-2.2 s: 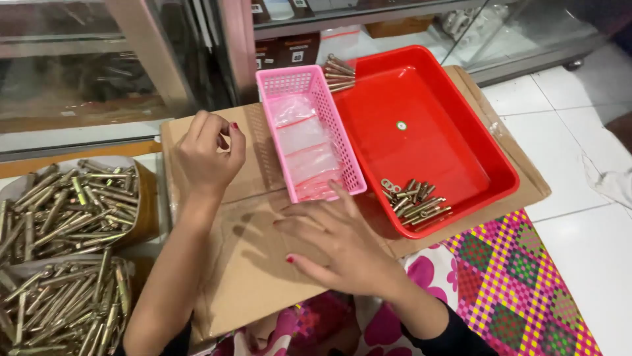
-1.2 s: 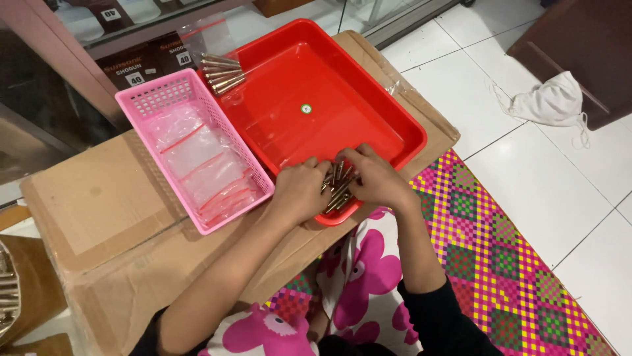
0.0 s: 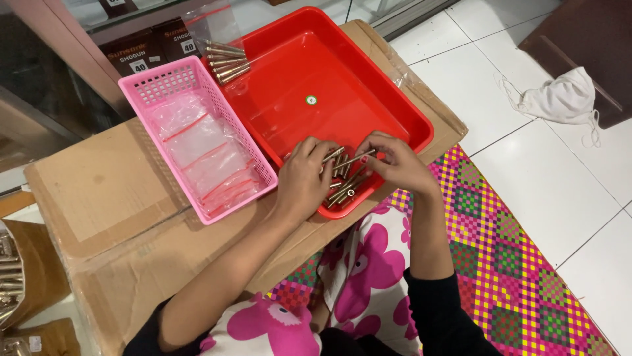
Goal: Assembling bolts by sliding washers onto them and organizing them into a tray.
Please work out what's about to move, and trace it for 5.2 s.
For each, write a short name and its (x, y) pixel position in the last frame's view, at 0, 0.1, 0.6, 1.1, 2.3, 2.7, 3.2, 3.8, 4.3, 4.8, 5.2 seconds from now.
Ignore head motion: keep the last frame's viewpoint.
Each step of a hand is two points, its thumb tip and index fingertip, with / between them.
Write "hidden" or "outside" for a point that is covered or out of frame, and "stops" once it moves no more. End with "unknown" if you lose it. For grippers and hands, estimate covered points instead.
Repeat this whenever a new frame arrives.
long brass-colored bolt: (355, 159) (357, 157) (373, 152) (367, 157) (249, 250) (239, 240) (228, 224) stops
short metal sleeve: (334, 154) (334, 154) (336, 154) (338, 162) (226, 238) (218, 222) stops
short metal sleeve: hidden hidden hidden hidden hidden hidden hidden hidden hidden (328, 159) (227, 251)
left hand: (330, 164)/(335, 149) (330, 164)/(335, 149) (333, 163)/(337, 152) (333, 180)/(332, 169) (217, 253)/(208, 245) (214, 257)/(209, 248) (190, 250)/(195, 244) (330, 173)/(332, 169) (339, 141)/(342, 142) (299, 181)/(305, 175) (228, 262)/(226, 248)
right hand: (364, 160)/(356, 155) (367, 157)/(360, 153) (383, 149)/(379, 147) (374, 158)/(371, 156) (257, 250)/(250, 247) (257, 240)/(249, 234) (258, 246)/(248, 223) (366, 161)/(358, 155) (349, 172)/(342, 161) (339, 165)/(329, 157) (247, 249)/(235, 239)

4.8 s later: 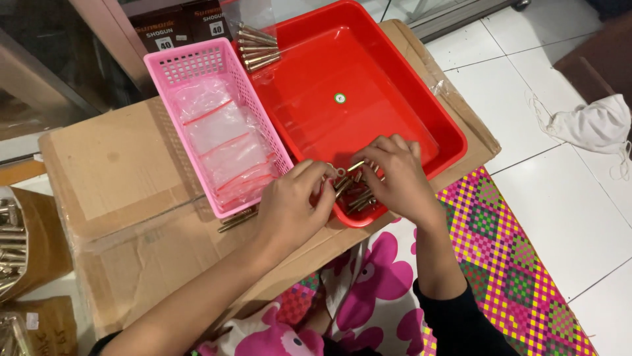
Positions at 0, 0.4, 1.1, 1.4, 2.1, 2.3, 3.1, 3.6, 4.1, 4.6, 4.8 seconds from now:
short metal sleeve: (355, 166) (250, 249) (239, 235) (238, 228) stops
left hand: (327, 187)/(333, 182) (245, 263)/(244, 247) (222, 264)/(224, 257) (243, 269)/(247, 261) (323, 156)/(328, 159) (321, 156)/(323, 160) (310, 191)/(318, 180) (239, 260)/(241, 246) (229, 266)/(234, 257) (238, 269)/(244, 247) (284, 247)/(283, 229)
right hand: (366, 173)/(356, 164) (264, 251)/(253, 239) (248, 243)/(238, 233) (266, 249)/(254, 226) (363, 193)/(356, 180) (349, 193)/(347, 184) (328, 191)/(321, 177) (244, 245)/(235, 237) (240, 249)/(232, 246) (266, 245)/(255, 242) (325, 190)/(319, 182)

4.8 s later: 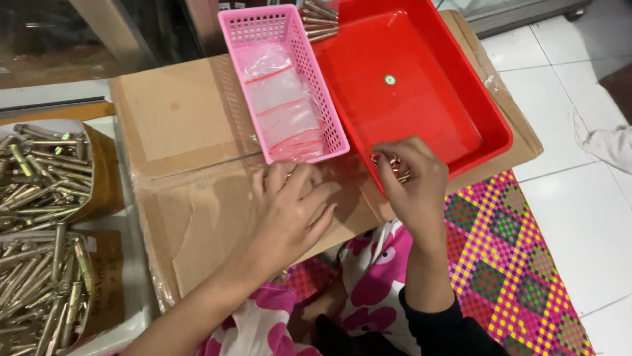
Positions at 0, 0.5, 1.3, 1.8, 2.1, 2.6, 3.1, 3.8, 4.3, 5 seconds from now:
long brass-colored bolt: (287, 181) (287, 181) (287, 181) (287, 181) (287, 181) (287, 181) (287, 181) (286, 182) (303, 177) (226, 186)
left hand: (334, 206)/(336, 189) (365, 147)/(373, 148) (376, 154)/(391, 117) (295, 223)/(302, 181) (274, 233)/(279, 191) (270, 221)/(270, 191) (260, 193)/(259, 178) (269, 198)/(265, 181) (257, 182)/(258, 174) (233, 190)/(253, 183)
right hand: (378, 159)/(374, 150) (388, 161)/(388, 150) (395, 166)/(392, 157) (310, 230)/(305, 217) (282, 229)/(284, 216) (286, 217)/(290, 210) (311, 188)/(312, 174) (310, 185)/(303, 175) (330, 188)/(326, 180) (289, 184)/(281, 177)

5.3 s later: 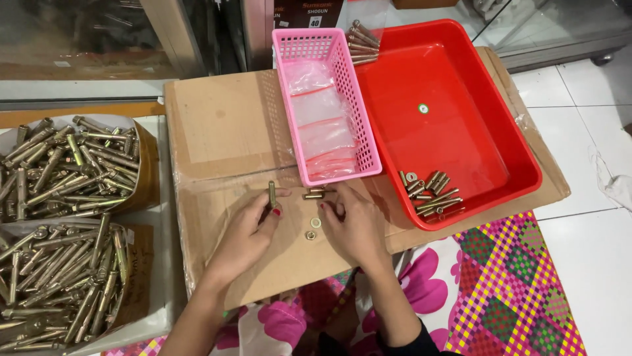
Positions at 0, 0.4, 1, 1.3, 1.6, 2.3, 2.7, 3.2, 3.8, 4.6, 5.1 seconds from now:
long brass-colored bolt: (272, 199) (282, 204) (284, 205) (284, 206) (285, 206) (297, 218) (299, 220) (289, 222) (303, 217) (312, 218) (319, 220)
short metal sleeve: (320, 190) (320, 190) (329, 190) (333, 192) (339, 197) (331, 204) (309, 210) (298, 213) (318, 207) (323, 216) (335, 211)
left hand: (276, 213)/(291, 194) (285, 215)/(291, 218) (283, 218)/(294, 216) (282, 220)/(295, 216) (282, 221)/(295, 213) (291, 224)/(306, 209) (292, 227)/(309, 217) (287, 238)/(293, 227) (297, 232)/(298, 196) (297, 229)/(302, 204) (302, 239)/(306, 220)
right hand: (326, 208)/(326, 193) (331, 205)/(330, 188) (332, 206)/(335, 197) (331, 206)/(333, 193) (336, 207)/(334, 196) (334, 201)/(337, 188) (311, 210)/(313, 201) (303, 211)/(299, 204) (320, 210)/(331, 193) (333, 216)/(335, 213) (344, 207)/(345, 201)

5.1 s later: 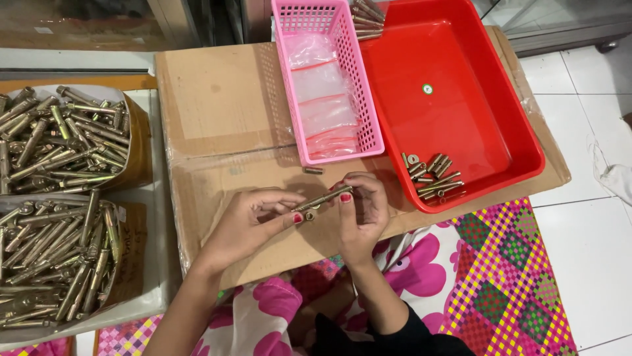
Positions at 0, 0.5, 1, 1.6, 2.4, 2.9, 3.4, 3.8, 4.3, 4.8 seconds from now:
long brass-colored bolt: (317, 202) (310, 206) (306, 205) (288, 192) (291, 195) (290, 195) (296, 204) (300, 204) (295, 205) (285, 197)
short metal sleeve: (337, 193) (324, 200) (314, 200) (293, 185) (295, 191) (295, 190) (303, 201) (297, 205) hidden hidden
short metal sleeve: (313, 170) (313, 170) (313, 170) (313, 170) (310, 177) (317, 185) (329, 190) (319, 197) (305, 199) (290, 195)
left hand: (299, 221)/(303, 201) (303, 224)/(310, 203) (299, 212)/(308, 202) (288, 197)/(293, 190) (289, 202)/(296, 195) (288, 202)/(295, 194) (289, 211)/(298, 205) (289, 212)/(300, 206) (294, 216)/(299, 202) (289, 208)/(291, 194)
right hand: (344, 188)/(346, 182) (327, 195)/(329, 190) (317, 196)/(317, 184) (314, 190)/(317, 183) (322, 195)/(311, 176) (315, 194)/(310, 183) (331, 187)/(315, 186) (316, 196)/(312, 193) (304, 204)/(310, 191) (301, 202)/(293, 186)

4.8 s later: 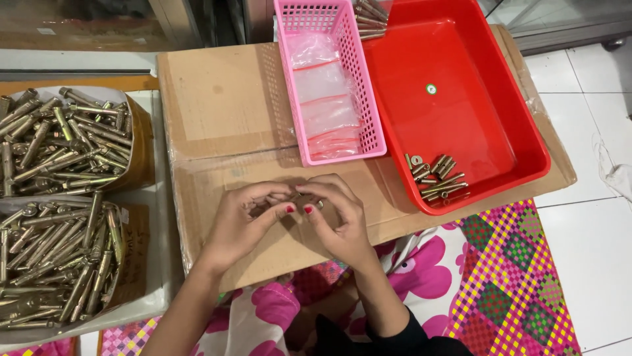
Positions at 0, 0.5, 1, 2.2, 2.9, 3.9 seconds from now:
long brass-colored bolt: (289, 197) (289, 191) (291, 193) (301, 201) (313, 197) (426, 164)
short metal sleeve: (294, 195) (291, 187) (294, 189) (306, 198) (315, 196) hidden
left hand: (293, 208)/(296, 193) (289, 199)/(294, 183) (286, 202)/(294, 192) (284, 214)/(293, 201) (307, 202)/(314, 191) (435, 171)/(431, 165)
right hand: (306, 202)/(298, 186) (305, 202)/(300, 180) (303, 202)/(297, 175) (311, 200)/(305, 199) (324, 203)/(314, 190) (455, 201)/(441, 196)

